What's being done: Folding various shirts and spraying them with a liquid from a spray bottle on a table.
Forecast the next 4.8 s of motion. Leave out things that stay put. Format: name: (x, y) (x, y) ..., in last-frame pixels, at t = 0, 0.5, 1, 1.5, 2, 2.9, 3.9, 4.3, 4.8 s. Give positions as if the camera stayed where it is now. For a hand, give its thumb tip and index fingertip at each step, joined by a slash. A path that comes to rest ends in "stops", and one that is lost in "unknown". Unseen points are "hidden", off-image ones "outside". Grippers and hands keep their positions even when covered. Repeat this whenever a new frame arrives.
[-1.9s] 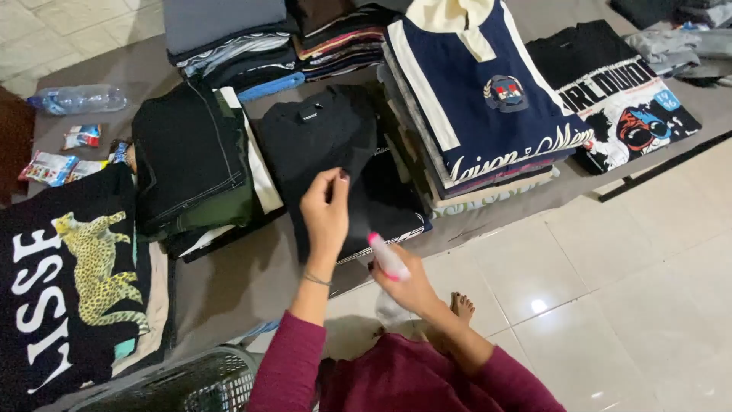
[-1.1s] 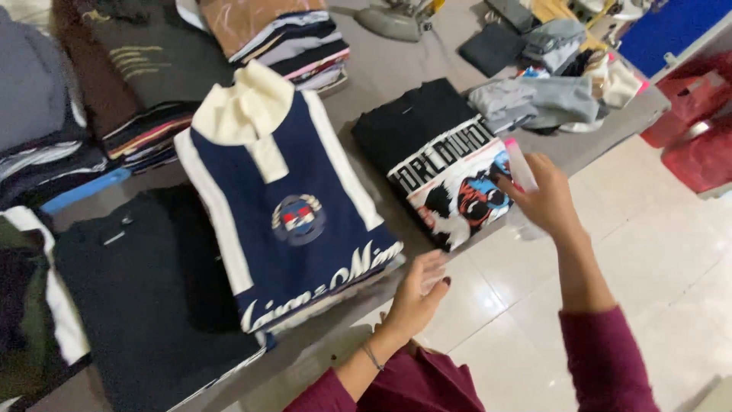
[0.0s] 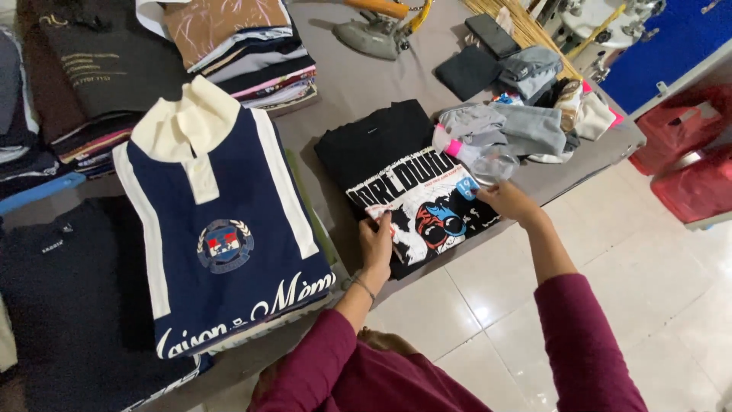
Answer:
black WORLDWIDE graphic T-shirt: (406, 183) (427, 117) outside outside (101, 308) (81, 311) (73, 322) stops
left hand: (389, 215)/(377, 218) (350, 103)/(351, 100) outside outside (6, 367)/(14, 368) outside (66, 383)/(27, 355) (120, 373)/(72, 337) (156, 371)/(122, 335)
right hand: (475, 194)/(488, 197) (519, 111)/(511, 102) unknown

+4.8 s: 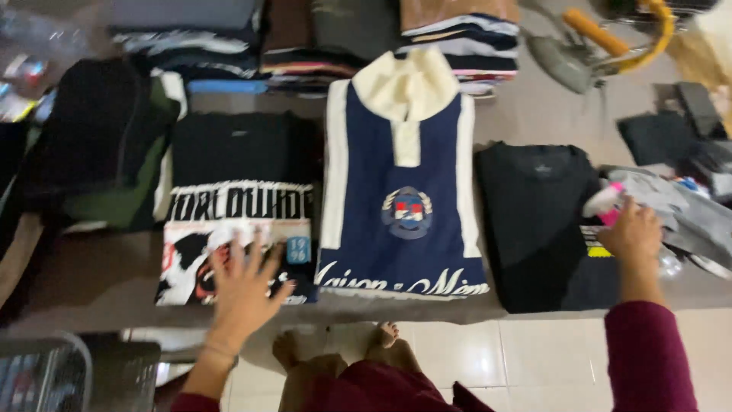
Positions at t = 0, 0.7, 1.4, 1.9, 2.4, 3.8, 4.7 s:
clear spray bottle with pink nozzle: (635, 231) (296, 362) (241, 313) (281, 376) (277, 349) (566, 349) (632, 249)
left hand: (297, 285)/(282, 241) (175, 317)/(176, 297) (125, 359)/(125, 342) (249, 315)/(257, 303) (219, 259)/(226, 253) (390, 377)/(403, 372) (528, 270)/(500, 262)
right hand: (602, 234)/(629, 199) (275, 343)/(296, 296) (232, 287)/(238, 280) (270, 365)/(282, 340) (266, 337)/(269, 310) (550, 334)/(568, 323) (603, 284)/(613, 286)

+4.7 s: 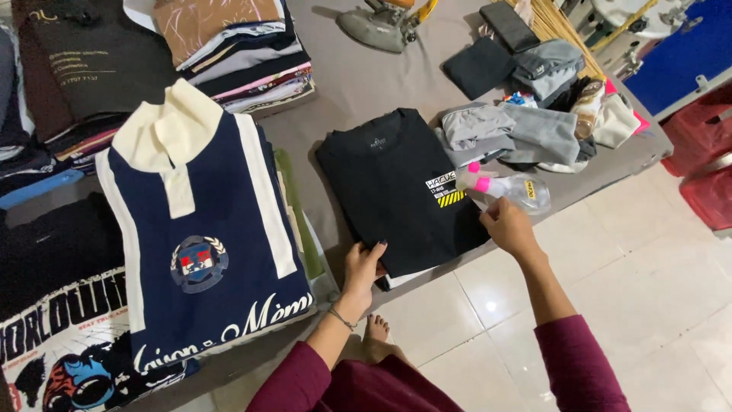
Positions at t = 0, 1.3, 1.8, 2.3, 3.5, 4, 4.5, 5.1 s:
clear spray bottle with pink nozzle: (509, 190) (509, 190) (509, 190) (509, 190) (509, 190) (487, 168) (358, 262) (155, 409)
black T-shirt with yellow-striped logo: (403, 192) outside (36, 302) (64, 298) (66, 308) stops
left hand: (388, 238)/(374, 239) outside outside (26, 400)/(34, 385) (23, 384)/outside (108, 348)/(56, 326) outside/(56, 400) outside
right hand: (478, 217)/(488, 214) outside (137, 323)/(145, 309) (173, 341)/(186, 326) outside (456, 180)/(474, 140) unknown

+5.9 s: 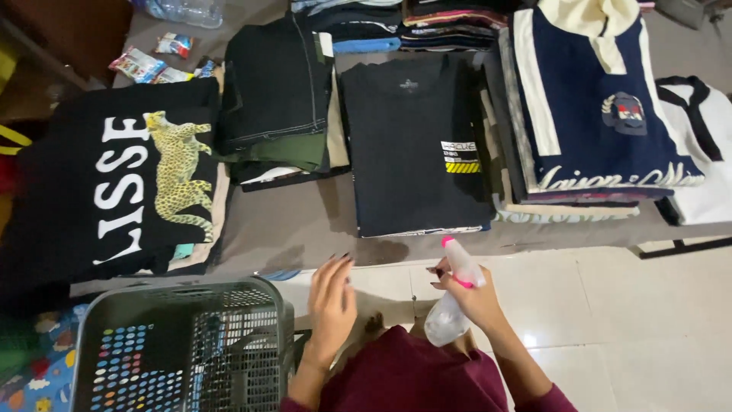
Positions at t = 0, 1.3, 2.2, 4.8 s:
clear spray bottle with pink nozzle: (455, 298) (444, 250) outside outside
black T-shirt with yellow-striped logo: (414, 147) (411, 91) (414, 149) (414, 149)
white shirt with black collar: (698, 154) (698, 154) (698, 154) outside
left hand: (347, 280)/(354, 261) (421, 93)/(421, 86) outside outside
right hand: (442, 275)/(439, 270) (428, 228)/(432, 219) outside outside

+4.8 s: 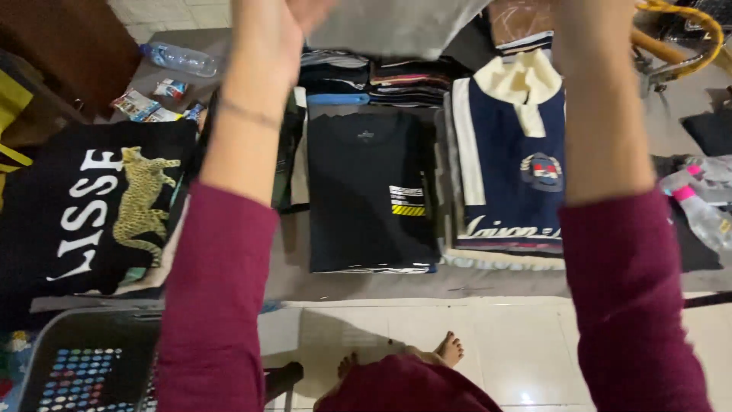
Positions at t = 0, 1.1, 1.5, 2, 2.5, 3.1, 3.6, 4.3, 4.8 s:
clear spray bottle with pink nozzle: (700, 215) (700, 215) (700, 215) (700, 215) (700, 215) (700, 215) (718, 195) (583, 238) (459, 278)
white shirt with black collar: (395, 25) (379, 183) stops
left hand: outside (335, 131)/(327, 136) (324, 149)/(323, 156) (334, 212)/(329, 217) (339, 221)/(330, 226) (375, 190)/(356, 161) (422, 168)/(395, 138) (400, 222)/(369, 202) (343, 259)/(342, 239)
right hand: outside/(534, 5) (418, 148)/(424, 157) (419, 159)/(425, 167) (433, 194)/(440, 193) (429, 216)/(432, 213) (436, 263)/(432, 240) (706, 212)/(731, 187) unknown

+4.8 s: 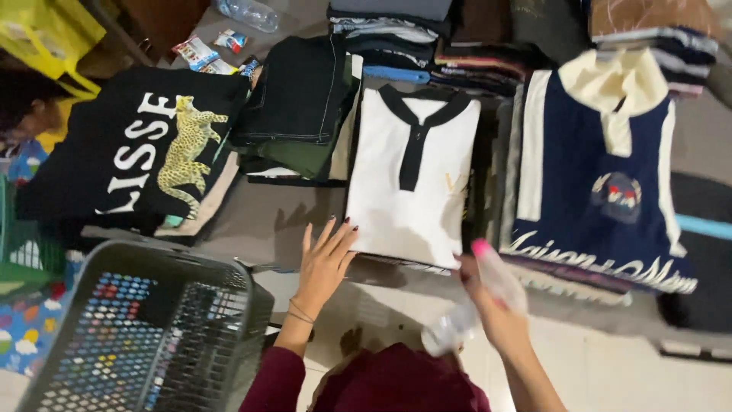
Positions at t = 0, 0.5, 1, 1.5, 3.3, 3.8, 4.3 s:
clear spray bottle with pink nozzle: (475, 303) (423, 257) (385, 316) (448, 322) outside hidden hidden
left hand: (358, 254)/(360, 234) (339, 253)/(342, 245) (324, 247)/(330, 231) (429, 263)/(433, 262) (401, 204)/(404, 196) (284, 231)/(289, 217) (176, 230)/(180, 220)
right hand: (467, 280)/(469, 257) (416, 223)/(426, 208) (376, 288)/(379, 286) (449, 294)/(455, 286) outside unknown

